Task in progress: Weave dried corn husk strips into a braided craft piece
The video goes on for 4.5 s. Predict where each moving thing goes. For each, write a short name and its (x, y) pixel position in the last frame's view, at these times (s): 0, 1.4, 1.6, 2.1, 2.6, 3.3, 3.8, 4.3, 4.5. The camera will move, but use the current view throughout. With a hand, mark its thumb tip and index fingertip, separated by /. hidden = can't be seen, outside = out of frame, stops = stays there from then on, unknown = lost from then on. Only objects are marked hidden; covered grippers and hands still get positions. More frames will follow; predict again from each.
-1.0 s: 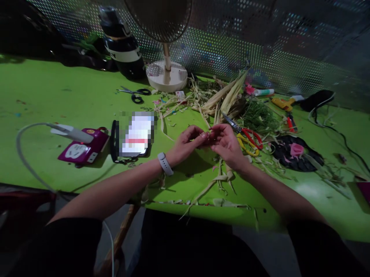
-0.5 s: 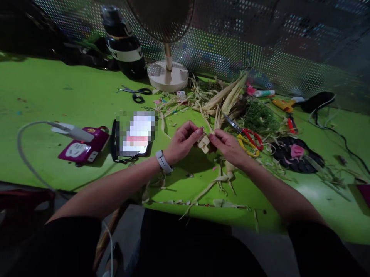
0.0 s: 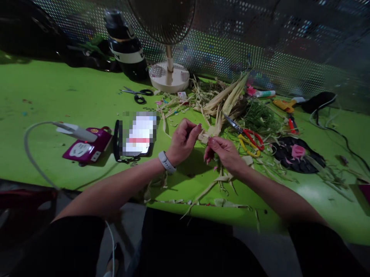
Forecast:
woven corn husk strips: (205, 138) (213, 138) (208, 135) (209, 156) (211, 162) (210, 144) (207, 130) (205, 133) (206, 134)
left hand: (202, 126)/(195, 131) (213, 134)/(206, 147) (213, 135)/(206, 142) (218, 163)/(214, 163) (223, 171)/(212, 173) (215, 139)/(210, 149) (208, 131)/(210, 132) (210, 135)/(211, 135) (211, 135)/(211, 137)
right hand: (208, 140)/(208, 154) (221, 127)/(221, 142) (206, 143)/(208, 152) (208, 149)/(219, 154) (205, 148)/(218, 157) (214, 133)/(220, 146) (213, 139)/(213, 144) (205, 147)/(206, 151) (203, 147)/(204, 155)

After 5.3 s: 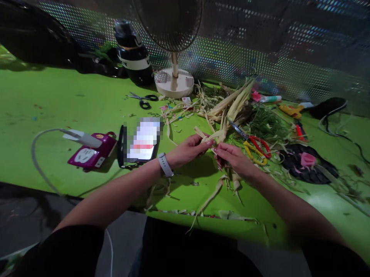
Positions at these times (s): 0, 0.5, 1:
woven corn husk strips: (213, 139) (216, 161) (222, 177)
left hand: (217, 143)/(212, 149) (222, 161)/(221, 164) (234, 181)/(234, 199)
right hand: (213, 148)/(216, 159) (222, 148)/(235, 159) (209, 156)/(225, 165)

